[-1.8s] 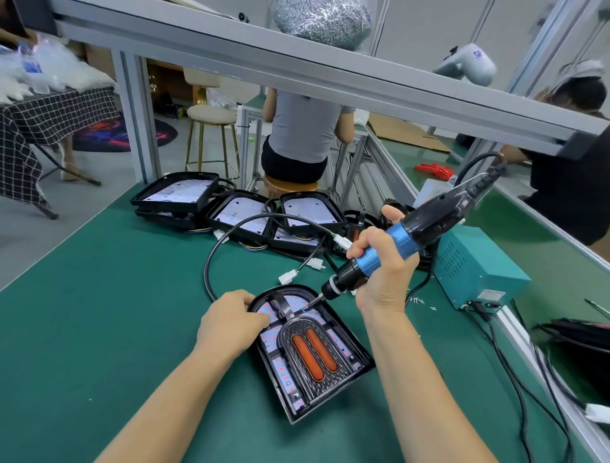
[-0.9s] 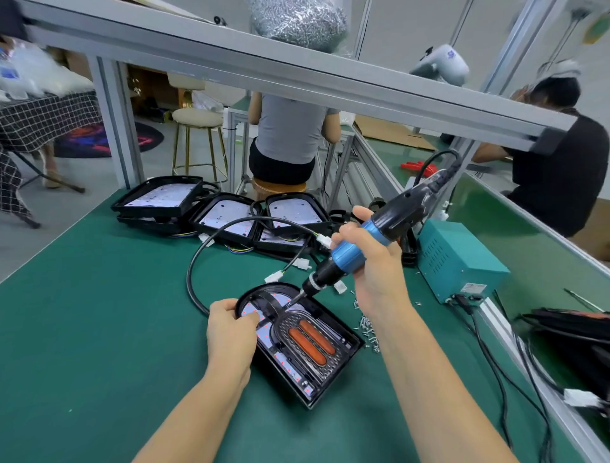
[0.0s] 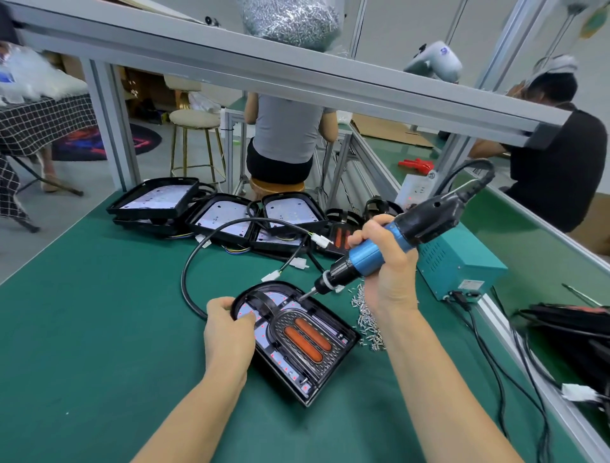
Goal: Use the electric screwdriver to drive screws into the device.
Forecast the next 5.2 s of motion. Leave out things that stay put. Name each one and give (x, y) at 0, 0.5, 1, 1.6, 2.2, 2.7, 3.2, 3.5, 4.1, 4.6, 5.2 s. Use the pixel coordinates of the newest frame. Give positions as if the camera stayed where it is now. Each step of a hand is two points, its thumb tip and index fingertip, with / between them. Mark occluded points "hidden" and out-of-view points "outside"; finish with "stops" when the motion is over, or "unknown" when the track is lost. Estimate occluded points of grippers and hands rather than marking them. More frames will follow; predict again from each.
blue and black electric screwdriver: (389, 244) (468, 257) (443, 303) (454, 309) (502, 307) (543, 292) (457, 272) (445, 267) (440, 279) (459, 280) (539, 305)
left hand: (249, 313)/(239, 301) (255, 298)/(254, 274) (418, 292)/(437, 278) (426, 298)/(436, 308) (352, 300)/(362, 308) (347, 277)/(358, 278) (297, 306)/(305, 312) (289, 312)/(292, 318) (326, 317)/(333, 321) (337, 315)/(340, 317) (382, 314)/(376, 314)
right hand: (361, 226)/(377, 225) (450, 223)/(459, 230) (422, 275)/(420, 278) (430, 280)/(432, 285) (475, 279)/(478, 284) (533, 256)/(534, 250) (441, 238)/(450, 231) (415, 236)/(429, 225) (404, 261)/(416, 248) (418, 267)/(435, 251) (499, 281)/(517, 270)

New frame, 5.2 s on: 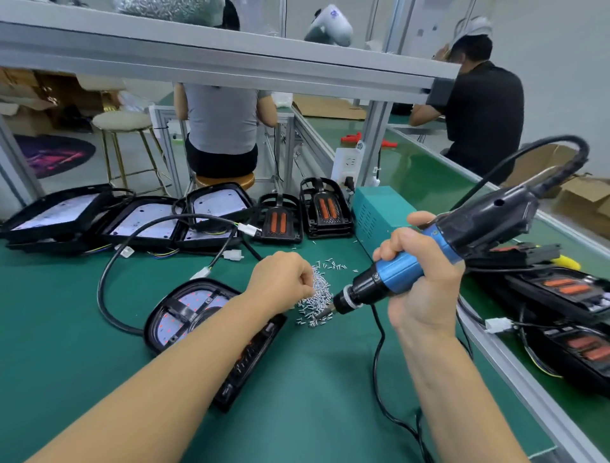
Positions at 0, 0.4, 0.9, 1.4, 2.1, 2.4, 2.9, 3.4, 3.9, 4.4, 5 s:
blue and black electric screwdriver: (429, 253) (443, 261) (452, 256) (371, 239) (268, 242) (165, 251) (119, 258) (261, 253) (403, 262) (419, 264) (364, 266)
left hand: (316, 290)/(308, 292) (295, 307)/(293, 302) (301, 283)/(302, 286) (246, 307)/(253, 293) (173, 309)/(179, 305) (153, 333)/(164, 329) (157, 338)/(169, 331) (166, 301)/(178, 300) (278, 275)/(285, 286) (281, 262)/(289, 272) (230, 321)/(234, 323)
right hand: (394, 237)/(408, 224) (401, 246)/(418, 233) (416, 236)/(429, 223) (368, 209)/(376, 198) (284, 212)/(297, 198) (200, 235)/(213, 219) (168, 242)/(174, 227) (275, 225)/(288, 212) (379, 240)/(395, 231) (397, 238)/(412, 229) (372, 228)/(379, 220)

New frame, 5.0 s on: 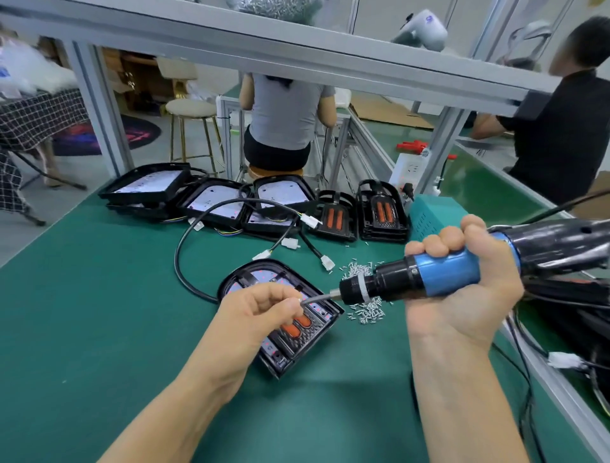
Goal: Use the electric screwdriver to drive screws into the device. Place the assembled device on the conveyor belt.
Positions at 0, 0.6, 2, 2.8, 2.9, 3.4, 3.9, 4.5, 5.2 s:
blue and black electric screwdriver: (467, 265) (428, 269) (480, 270) (426, 297) (424, 297) (429, 308) stops
assembled black lamp with orange strips and cable: (280, 313) (280, 313) (280, 313) (280, 313) (280, 313) (280, 313) (275, 317) (285, 284) (272, 217)
left hand: (298, 302)/(304, 304) (282, 325)/(285, 331) (317, 281)/(322, 291) (362, 327)/(359, 322) (359, 328)/(358, 317) (226, 265)/(213, 251) (192, 257)/(170, 237) (169, 221)/(179, 223) (186, 166)/(199, 175)
right hand: (461, 233)/(467, 227) (419, 238)/(424, 228) (447, 237)/(463, 246) (392, 291)/(425, 288) (391, 290)/(424, 287) (337, 255)/(357, 234) (275, 321)/(288, 312) (287, 308)/(298, 279) (282, 237)/(287, 212)

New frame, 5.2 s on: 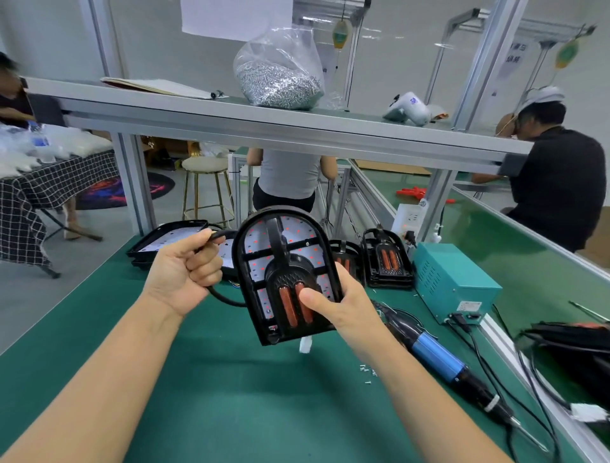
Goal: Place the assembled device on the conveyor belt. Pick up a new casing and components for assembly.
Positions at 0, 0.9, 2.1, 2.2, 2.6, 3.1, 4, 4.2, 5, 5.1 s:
assembled black lamp with orange strips and cable: (288, 275) (359, 276) outside outside outside outside (575, 316) stops
left hand: (215, 234)/(225, 240) (330, 284)/(321, 252) outside/(595, 296) outside outside outside (389, 319)/(392, 284) (331, 304)/(333, 270) (287, 264)/(289, 249) (288, 262)/(289, 255)
right hand: (297, 292)/(300, 268) (366, 282)/(380, 256) outside outside outside outside (405, 286)/(419, 273) (358, 286)/(372, 269) (285, 319)/(298, 302) (286, 322)/(297, 306)

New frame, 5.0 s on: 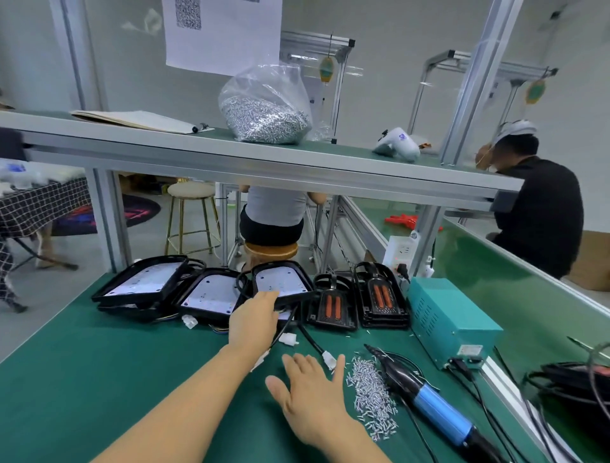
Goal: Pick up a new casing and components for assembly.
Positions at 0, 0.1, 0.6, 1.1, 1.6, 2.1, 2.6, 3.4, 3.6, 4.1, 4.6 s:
black casing with white LED board and cable: (282, 282) (283, 281) (279, 278) (288, 305) (262, 364) (247, 411) (247, 432) (246, 426) (250, 424) (254, 419) (253, 418)
left hand: (275, 306)/(276, 288) (276, 303)/(276, 295) (262, 286)/(261, 294) (262, 334)/(260, 337) (228, 363)/(196, 334) (208, 399)/(211, 379) (201, 433)/(182, 405) (197, 401)/(178, 375) (196, 385)/(194, 372) (193, 380)/(195, 394) (189, 391)/(190, 394)
right hand: (272, 372)/(286, 350) (272, 376)/(285, 354) (301, 335)/(311, 311) (339, 291)/(319, 291) (299, 389)/(286, 350) (323, 400)/(323, 389) (316, 420)/(300, 418) (351, 313)/(362, 313) (327, 319)/(340, 304) (357, 317)/(366, 319) (358, 314)/(360, 323)

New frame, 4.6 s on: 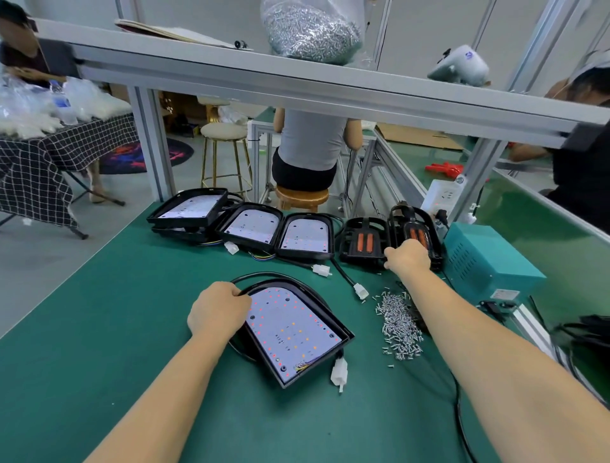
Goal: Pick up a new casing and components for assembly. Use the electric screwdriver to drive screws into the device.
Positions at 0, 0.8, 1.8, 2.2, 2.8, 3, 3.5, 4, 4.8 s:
blue and black electric screwdriver: (472, 346) (472, 346) (472, 346) (472, 346) (472, 346) (469, 339) (470, 340) (465, 340) (441, 274)
black cover insert with two orange strips: (364, 240) (362, 242) (297, 332) (296, 335) (295, 331) (293, 331) (303, 332) stops
left hand: (235, 303)/(237, 305) (248, 297)/(247, 301) (249, 277)/(266, 282) (256, 279)/(264, 280) (235, 315)/(244, 284) (236, 314)/(240, 284) (387, 341)/(392, 347) (372, 358)/(386, 362) (345, 287)/(343, 282)
right hand: (391, 254)/(393, 262) (384, 258)/(388, 264) (341, 315)/(362, 333) (336, 317)/(328, 309) (413, 319)/(408, 304) (443, 341)/(454, 326) (459, 355)/(461, 328) (452, 353)/(455, 317) (422, 283)/(403, 244)

